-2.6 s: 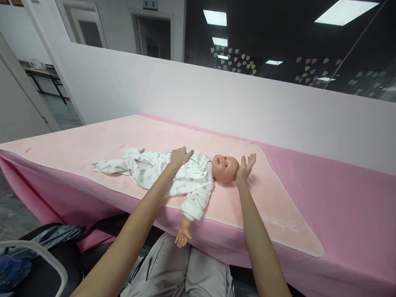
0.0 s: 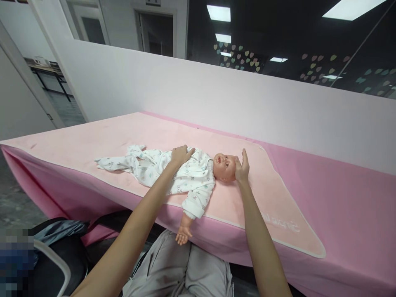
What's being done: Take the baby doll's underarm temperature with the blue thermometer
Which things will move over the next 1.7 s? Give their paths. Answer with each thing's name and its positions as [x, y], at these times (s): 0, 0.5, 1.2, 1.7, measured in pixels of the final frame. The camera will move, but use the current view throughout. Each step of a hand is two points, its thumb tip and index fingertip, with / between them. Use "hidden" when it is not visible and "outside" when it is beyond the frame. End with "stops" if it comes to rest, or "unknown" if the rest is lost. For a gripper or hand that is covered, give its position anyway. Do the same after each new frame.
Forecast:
left hand: [194, 149]/[188, 152] [194, 149]/[188, 152] [195, 150]/[195, 145] [195, 150]/[196, 151]
right hand: [236, 156]/[237, 151] [237, 155]/[233, 156] [238, 157]/[236, 155] [202, 166]/[198, 165]

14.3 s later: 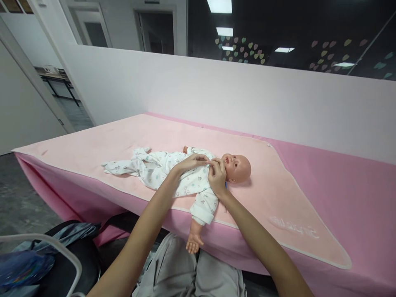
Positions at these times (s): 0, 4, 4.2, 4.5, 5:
right hand: [213, 166]/[206, 164] [199, 169]/[198, 169] [200, 169]/[198, 169] [201, 167]/[198, 165] [200, 168]/[196, 166]

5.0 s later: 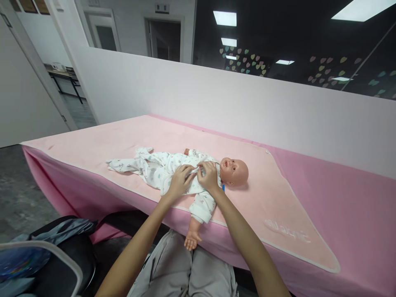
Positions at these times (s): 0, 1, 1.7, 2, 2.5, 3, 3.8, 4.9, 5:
left hand: [195, 173]/[197, 170] [193, 172]/[194, 172] [188, 169]/[190, 171] [182, 177]/[183, 171] stops
right hand: [201, 170]/[197, 168] [197, 171]/[193, 165] [196, 173]/[191, 169] [186, 174]/[185, 173] stops

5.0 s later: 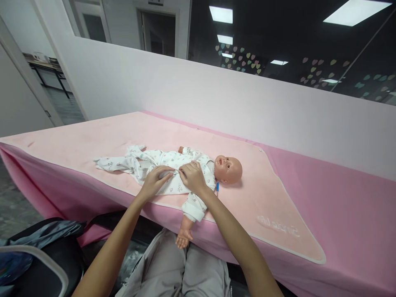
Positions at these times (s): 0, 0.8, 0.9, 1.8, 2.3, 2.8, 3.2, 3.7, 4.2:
blue-capped thermometer: [218, 190] [219, 192] [219, 193] [219, 206] [224, 161] [224, 155] [231, 147] [224, 159] [226, 152]
right hand: [180, 171]/[179, 173] [215, 206]/[211, 205] [220, 207]/[213, 204] [227, 191]/[229, 202] [240, 147]/[251, 161] [233, 146]/[244, 156] [235, 146]/[244, 156] [234, 148]/[245, 158] [232, 147]/[241, 159]

